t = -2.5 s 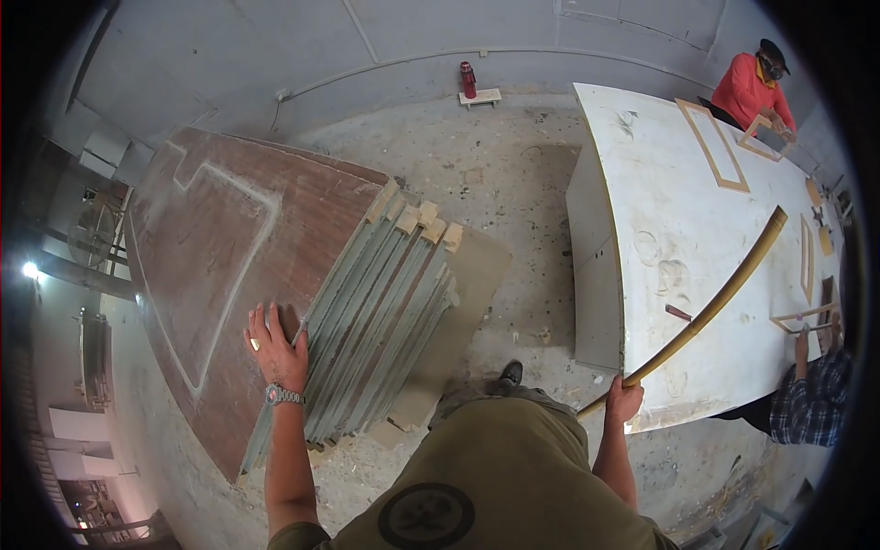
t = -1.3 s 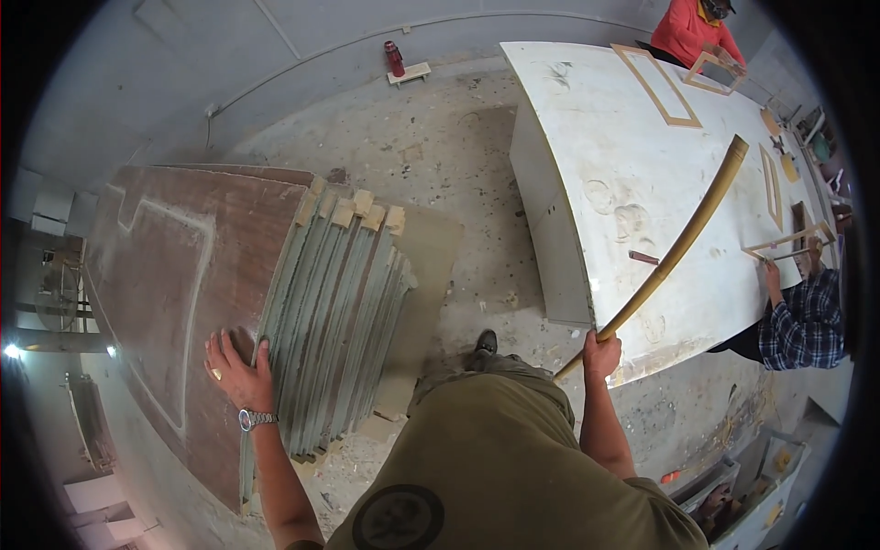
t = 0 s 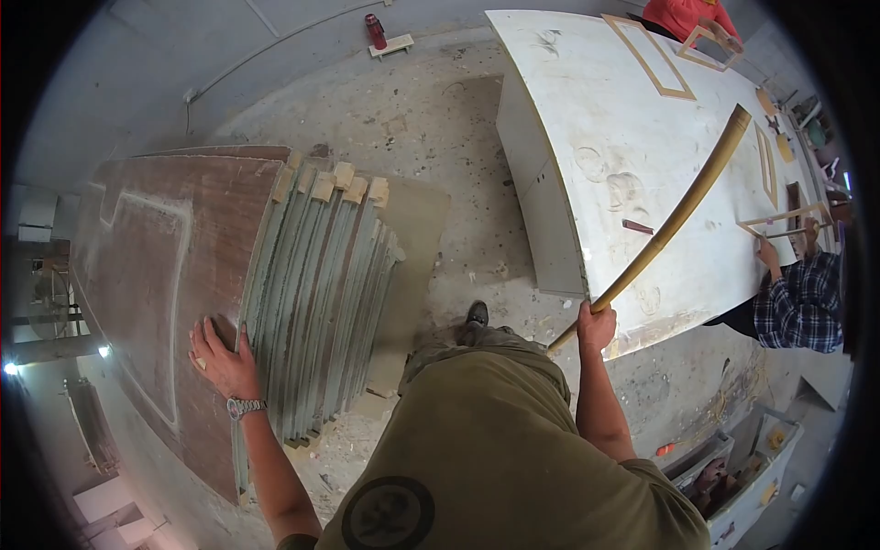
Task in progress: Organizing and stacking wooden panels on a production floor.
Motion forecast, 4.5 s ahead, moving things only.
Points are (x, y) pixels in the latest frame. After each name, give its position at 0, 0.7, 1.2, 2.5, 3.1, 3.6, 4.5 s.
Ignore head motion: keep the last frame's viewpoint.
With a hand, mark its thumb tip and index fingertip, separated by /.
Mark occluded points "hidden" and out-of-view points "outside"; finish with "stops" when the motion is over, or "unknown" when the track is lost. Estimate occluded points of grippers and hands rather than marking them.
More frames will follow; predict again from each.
left hand: (240, 329)/(205, 318) (237, 331)/(203, 321) (234, 329)/(201, 320) (248, 331)/(208, 322) (247, 332)/(217, 334) stops

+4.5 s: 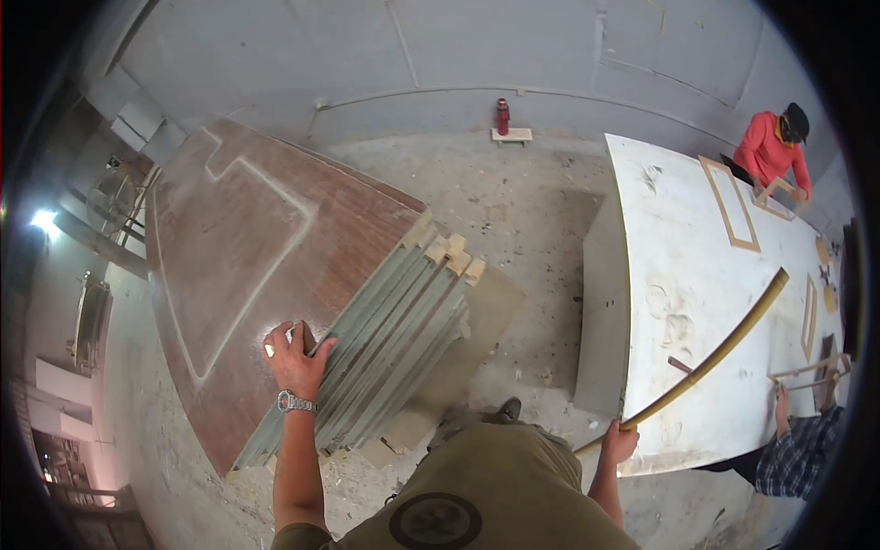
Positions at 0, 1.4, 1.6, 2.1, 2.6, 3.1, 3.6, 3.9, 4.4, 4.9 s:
small brown sandpaper piece: (304, 335) (308, 337) (308, 335) (308, 334) (309, 333) (309, 334) (310, 332) (310, 334) (306, 333) (283, 329)
left hand: (330, 343)/(300, 326) (323, 340)/(303, 324) (324, 339)/(302, 322) (331, 342)/(302, 321) (332, 344)/(302, 320) (327, 342)/(302, 319) (325, 344)/(304, 319) (327, 347)/(304, 320) (329, 343)/(303, 319) (301, 323)/(278, 312)

